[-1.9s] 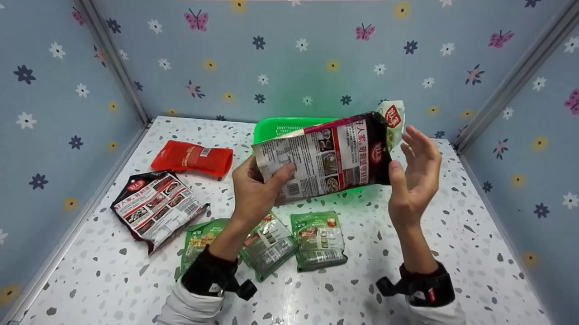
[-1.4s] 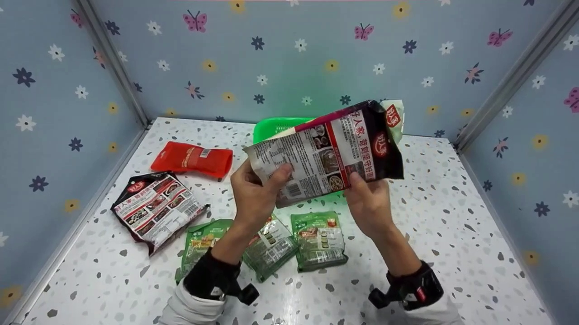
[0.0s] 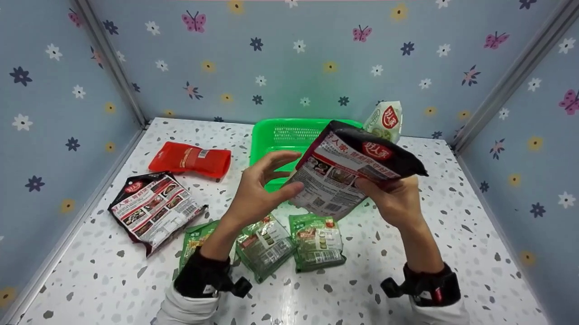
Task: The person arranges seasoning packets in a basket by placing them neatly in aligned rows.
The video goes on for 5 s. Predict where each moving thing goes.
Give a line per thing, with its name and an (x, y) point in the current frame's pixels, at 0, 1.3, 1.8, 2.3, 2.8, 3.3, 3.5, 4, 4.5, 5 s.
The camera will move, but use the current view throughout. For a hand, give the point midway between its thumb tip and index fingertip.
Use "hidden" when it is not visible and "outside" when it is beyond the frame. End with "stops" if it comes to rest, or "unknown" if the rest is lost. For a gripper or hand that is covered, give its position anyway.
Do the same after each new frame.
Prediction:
purple and cream seasoning packet: (348, 169) (340, 184) (340, 183) (338, 181) (335, 172) (319, 156) (318, 152) (328, 156) (326, 162) (325, 164)
left hand: (293, 165) (311, 198) (313, 195) (312, 192) (310, 183) (298, 168) (293, 163) (290, 164) (298, 168) (301, 171)
right hand: (351, 166) (341, 181) (344, 181) (344, 176) (343, 168) (343, 160) (333, 163) (312, 166) (324, 161) (323, 165)

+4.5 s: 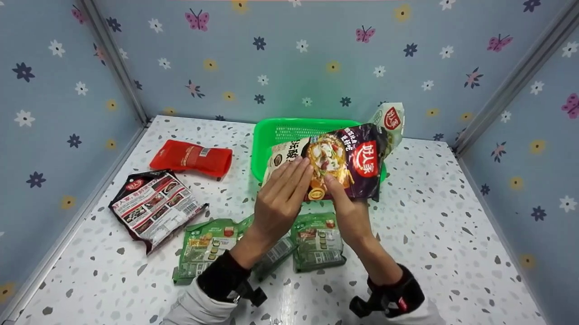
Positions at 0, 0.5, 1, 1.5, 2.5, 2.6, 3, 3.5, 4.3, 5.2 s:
purple and cream seasoning packet: (327, 162) (327, 164) (327, 165) (335, 160) (393, 141) (398, 141) (408, 141) (412, 139) (388, 128) (356, 134)
left hand: (300, 168) (303, 171) (304, 172) (311, 174) (303, 172) (302, 173) (296, 175) (293, 177) (284, 179) (285, 178)
right hand: (326, 161) (325, 165) (325, 163) (336, 159) (396, 141) (401, 140) (409, 139) (411, 138) (389, 128) (351, 138)

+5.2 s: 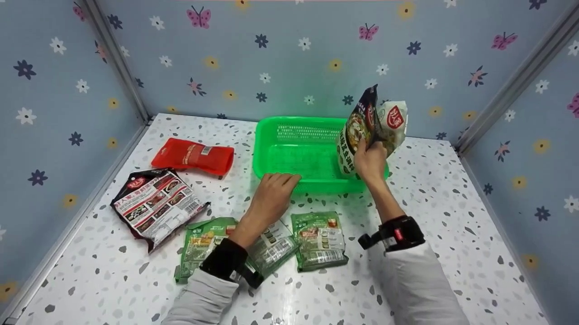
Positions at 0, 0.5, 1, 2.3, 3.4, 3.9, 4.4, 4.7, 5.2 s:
right hand: (353, 137) (351, 136) (352, 136) (350, 134) (359, 148) (357, 162) (321, 181) (318, 178) (318, 178)

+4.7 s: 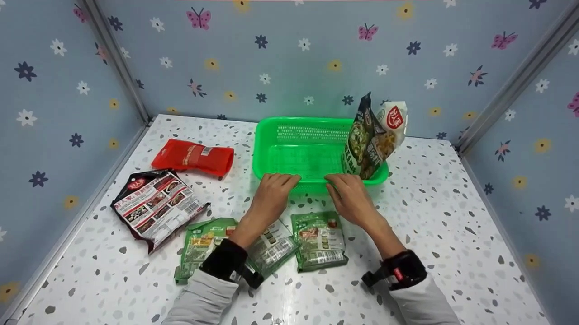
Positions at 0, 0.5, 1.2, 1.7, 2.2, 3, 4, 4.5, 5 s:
dark red and black seasoning packet: (158, 207) (158, 207) (158, 207) (158, 207) (164, 205) (163, 206) (180, 195) (189, 173) (206, 172)
left hand: (287, 177) (291, 176) (241, 154) (178, 148) (143, 164) (134, 183) (145, 153) (165, 137) (180, 132)

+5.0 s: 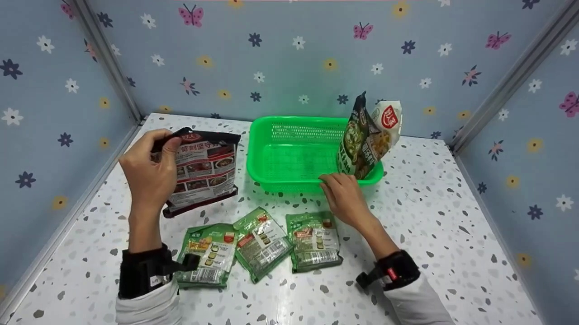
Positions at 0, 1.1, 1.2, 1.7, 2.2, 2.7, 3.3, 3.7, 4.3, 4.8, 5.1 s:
dark red and black seasoning packet: (198, 173) (274, 193) (279, 196) (293, 202) (305, 200) (321, 186) (338, 179) (340, 180) (337, 179) (309, 153) (296, 146)
left hand: (171, 132) (251, 158) (257, 159) (273, 166) (279, 167) (293, 168) (318, 197) (321, 201) (320, 199) (303, 175) (291, 166)
right hand: (312, 178) (307, 180) (308, 180) (313, 186) (322, 181) (345, 164) (367, 157) (370, 156) (367, 157) (363, 154) (348, 160)

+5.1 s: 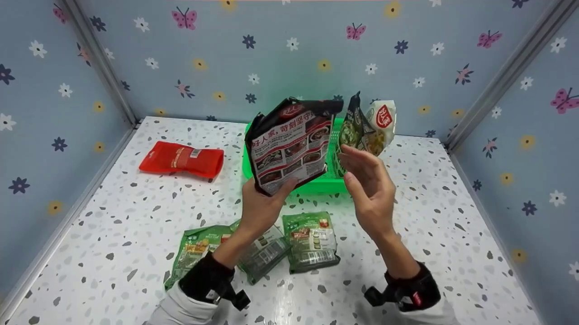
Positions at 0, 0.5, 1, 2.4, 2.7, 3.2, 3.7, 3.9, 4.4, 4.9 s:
dark red and black seasoning packet: (290, 147) (300, 146) (321, 160) (331, 161) (337, 157) (375, 145) (391, 141) (394, 142) (402, 135) (361, 120)
left hand: (286, 166) (274, 160) (280, 165) (291, 178) (303, 181) (290, 173) (275, 172) (274, 176) stops
right hand: (342, 159) (311, 166) (297, 180) (325, 166) (335, 157) (375, 146) (390, 143) (394, 143) (400, 137) (362, 118)

